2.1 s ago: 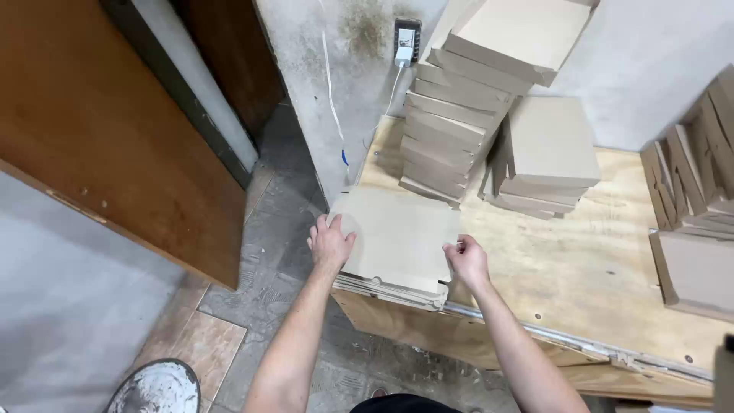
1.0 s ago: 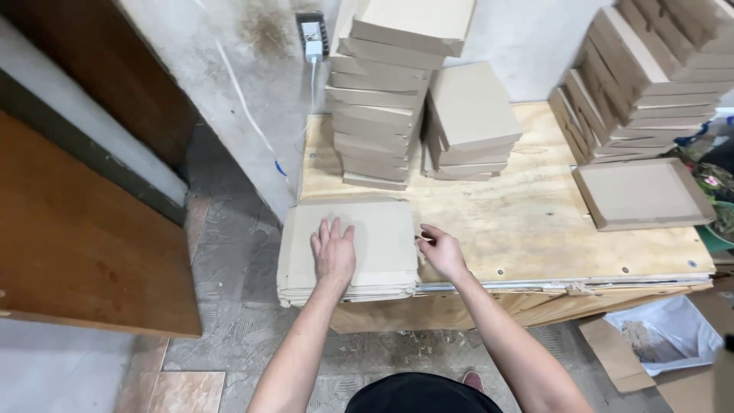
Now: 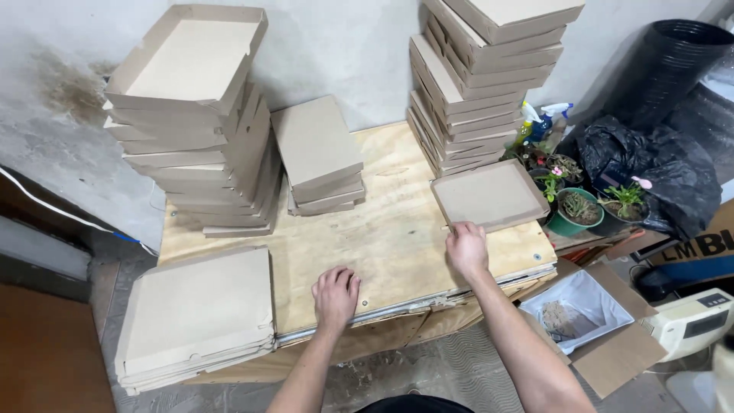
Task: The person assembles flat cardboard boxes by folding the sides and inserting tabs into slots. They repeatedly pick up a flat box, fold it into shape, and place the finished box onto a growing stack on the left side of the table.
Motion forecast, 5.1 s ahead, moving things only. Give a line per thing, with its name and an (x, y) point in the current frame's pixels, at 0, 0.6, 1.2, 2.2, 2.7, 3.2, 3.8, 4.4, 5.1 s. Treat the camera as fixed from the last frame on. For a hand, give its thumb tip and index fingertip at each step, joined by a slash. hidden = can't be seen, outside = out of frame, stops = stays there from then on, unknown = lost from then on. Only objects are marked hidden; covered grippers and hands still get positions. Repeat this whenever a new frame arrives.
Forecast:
brown cardboard box tray: (490, 197) (460, 223) (429, 268) (420, 274) (421, 273) (419, 276) (410, 276) (411, 303) (413, 300)
left hand: (358, 278)/(354, 274) (355, 279)/(350, 276) (358, 277)/(353, 275) (352, 256)/(353, 258) (359, 259)/(355, 265) (346, 271)/(346, 267) (344, 261)/(345, 279) (362, 272)/(352, 265) (357, 261)/(356, 261)
right hand: (451, 235)/(451, 226) (421, 262)/(419, 256) (390, 267)/(385, 261) (376, 272)/(364, 259) (376, 272)/(364, 258) (380, 270)/(370, 254) (442, 232)/(437, 229) (387, 251)/(379, 248) (369, 269)/(363, 261)

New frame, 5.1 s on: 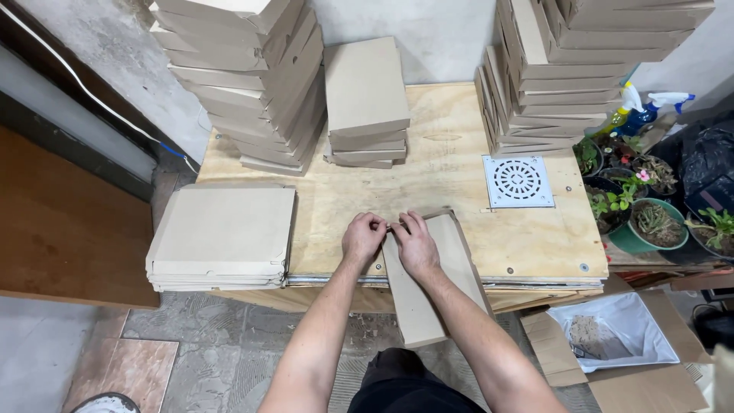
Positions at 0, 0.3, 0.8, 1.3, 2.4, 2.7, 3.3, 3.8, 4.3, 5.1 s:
brown cardboard box tray: (434, 276) (434, 277) (434, 278) (432, 279) (454, 270) (454, 270) (453, 272) (451, 273) (451, 268) (430, 292)
left hand: (386, 224)/(384, 223) (384, 221)/(378, 225) (384, 222)/(377, 226) (372, 230)/(373, 221) (386, 234)/(385, 228) (389, 232)/(389, 230) (389, 232)/(384, 235) (376, 240)/(373, 242) (377, 239)/(373, 246) (386, 242)/(386, 228)
right hand: (397, 234)/(392, 224) (399, 233)/(393, 221) (399, 233)/(395, 219) (406, 235)/(400, 217) (407, 239)/(401, 231) (406, 236)/(401, 232) (405, 237)/(400, 232) (408, 241)/(403, 228) (453, 224)/(456, 216) (394, 257)/(395, 243)

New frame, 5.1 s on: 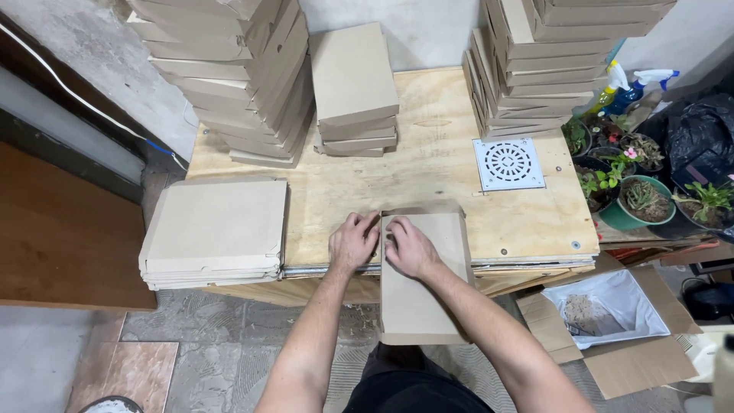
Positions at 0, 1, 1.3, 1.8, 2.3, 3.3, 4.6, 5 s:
brown cardboard box tray: (424, 275) (429, 276) (431, 275) (426, 274) (413, 257) (414, 218) (407, 215) (407, 211)
left hand: (378, 228)/(378, 215) (393, 206)/(393, 211) (397, 207)/(393, 206) (386, 216)/(382, 219) (396, 183)/(395, 186) (378, 228)/(367, 208) (370, 237)/(357, 209) (373, 241)/(358, 194)
right hand: (387, 243)/(388, 229) (411, 224)/(407, 209) (412, 225)/(408, 205) (413, 224)/(408, 202) (445, 174)/(437, 177) (452, 222)/(457, 203) (443, 232)/(456, 200) (440, 238)/(453, 195)

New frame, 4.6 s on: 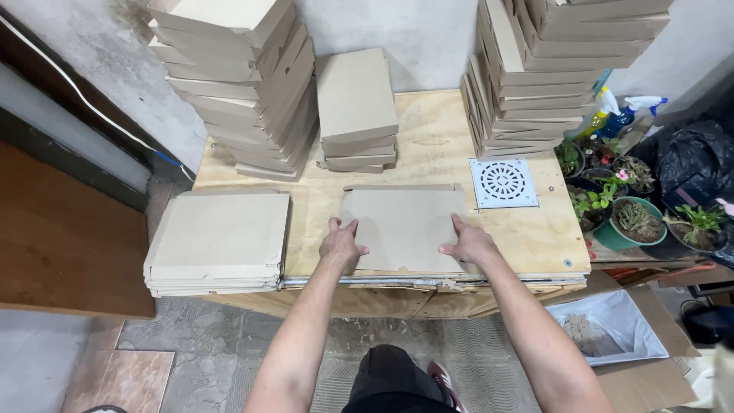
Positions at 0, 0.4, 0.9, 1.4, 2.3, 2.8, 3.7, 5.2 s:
brown cardboard box tray: (403, 229) (403, 228) (403, 228) (341, 218) (241, 238) (228, 241) (220, 241) (220, 241)
left hand: (367, 250)/(355, 223) (370, 254)/(356, 208) (371, 255)/(349, 208) (275, 205)/(268, 196) (189, 227)/(175, 221) (202, 234)/(172, 224) (292, 259)/(293, 235) (346, 148)/(336, 138)
right hand: (439, 247)/(452, 217) (435, 253)/(449, 212) (434, 240)/(453, 207) (395, 216)/(406, 211) (279, 233)/(304, 226) (254, 244)/(291, 238) (358, 250)/(397, 241) (388, 131)/(413, 116)

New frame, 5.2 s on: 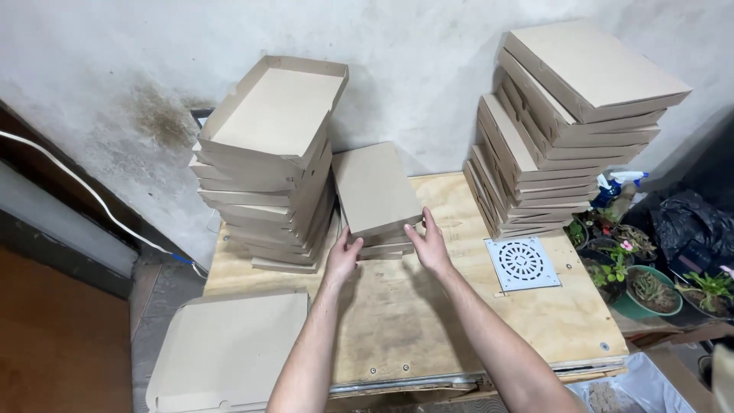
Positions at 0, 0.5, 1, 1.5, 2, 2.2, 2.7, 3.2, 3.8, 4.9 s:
brown cardboard box lid: (376, 188) (397, 231) (394, 277) (386, 307) (413, 300) (440, 294) (436, 266) (403, 292) (417, 314) (426, 373)
brown cardboard box tray: hidden hidden hidden hidden (476, 294) (532, 295) (545, 293) (551, 275) stops
left hand: (361, 240)/(348, 229) (371, 258)/(357, 256) (370, 301)/(358, 288) (354, 328)/(350, 318) (376, 317)/(370, 297) (400, 310)/(395, 290) (405, 298)/(406, 282) (394, 325)/(401, 315) (411, 358)/(414, 355) (402, 332)/(395, 307)
right hand: (404, 225)/(424, 207) (436, 264)/(443, 249) (426, 300)/(439, 287) (409, 328)/(425, 325) (435, 327)/(455, 310) (470, 321)/(495, 311) (513, 306)/(545, 302) (494, 315)/(498, 312) (469, 302)/(470, 299) (439, 307)/(433, 300)

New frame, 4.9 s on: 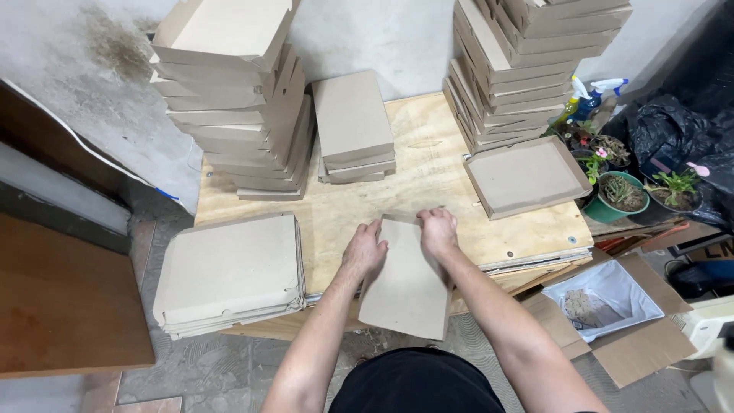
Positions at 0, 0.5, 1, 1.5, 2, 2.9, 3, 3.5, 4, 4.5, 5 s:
brown cardboard box lid: (409, 278) (418, 287) (417, 288) (415, 290) (427, 272) (437, 275) (437, 275) (438, 276) (437, 276) (433, 264) (442, 271)
left hand: (385, 242)/(377, 222) (372, 229)/(373, 231) (375, 232)/(376, 234) (364, 238)/(364, 235) (361, 243)/(361, 240) (373, 243)/(371, 242) (374, 242)/(373, 241) (379, 242)/(373, 247) (371, 240)/(368, 244) (364, 248)/(362, 248) (369, 240)/(367, 249)
right hand: (421, 221)/(416, 216) (392, 240)/(385, 233) (390, 240)/(383, 232) (391, 241)/(385, 233) (431, 226)/(429, 212) (389, 245)/(386, 246) (389, 246)/(386, 246) (387, 244)/(385, 246) (388, 244)/(385, 244) (428, 233)/(426, 215) (406, 239)/(403, 236)

